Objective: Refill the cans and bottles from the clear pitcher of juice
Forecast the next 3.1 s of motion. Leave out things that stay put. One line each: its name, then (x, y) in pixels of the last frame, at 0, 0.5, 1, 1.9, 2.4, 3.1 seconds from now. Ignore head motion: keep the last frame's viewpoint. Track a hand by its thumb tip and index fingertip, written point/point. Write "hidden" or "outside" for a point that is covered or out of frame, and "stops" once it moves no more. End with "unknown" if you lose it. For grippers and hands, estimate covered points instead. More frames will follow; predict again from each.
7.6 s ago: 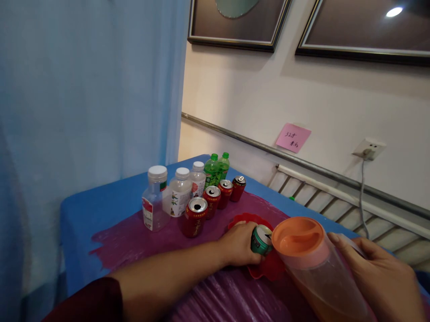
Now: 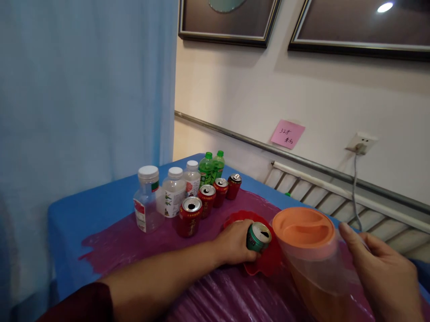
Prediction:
green can: (257, 238) (254, 237) (251, 238) (247, 235) (244, 225) (247, 224)
left hand: (259, 259)/(259, 232) (258, 257)/(260, 230) (256, 254)/(264, 230) (259, 249)/(267, 223) (268, 238)/(263, 212) (266, 240)/(264, 211)

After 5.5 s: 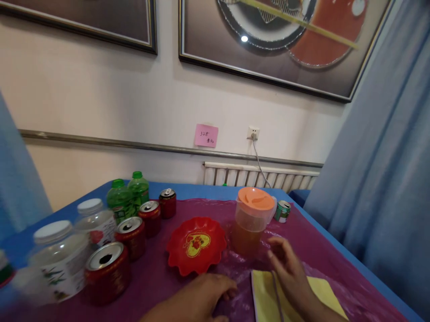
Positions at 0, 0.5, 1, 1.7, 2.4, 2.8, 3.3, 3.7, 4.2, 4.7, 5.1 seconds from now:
clear pitcher with orange lid: (252, 222) (252, 222) (252, 222) (252, 222) (252, 222) (252, 222) (251, 223) (245, 223) (247, 223) (244, 226) (244, 227)
red can with gold lettering: (108, 274) (108, 274) (108, 274) (103, 282) (193, 226) (192, 233) (198, 234) (198, 235) (199, 237) stops
left hand: outside/(239, 304) outside (110, 307)/(101, 278) (115, 286)/(96, 269) (205, 227)/(194, 213) (196, 237)/(191, 220) (200, 243)/(196, 223) (199, 245)/(195, 223) (199, 250)/(196, 227) (200, 252)/(197, 231) (202, 254)/(197, 233)
right hand: (270, 252)/(268, 244) (223, 278)/(222, 284) outside outside (210, 321)/(211, 321) unknown

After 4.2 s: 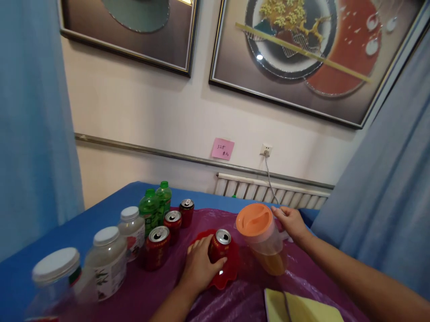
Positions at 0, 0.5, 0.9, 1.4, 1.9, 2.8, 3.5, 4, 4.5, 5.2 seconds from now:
left hand: (221, 260)/(217, 238) (222, 262)/(217, 241) (223, 265)/(218, 243) (224, 267)/(218, 244) (225, 267)/(218, 246) (225, 269)/(218, 250) stops
right hand: (272, 207)/(283, 220) (264, 210)/(278, 221) (262, 211)/(277, 221) (261, 213)/(277, 223) stops

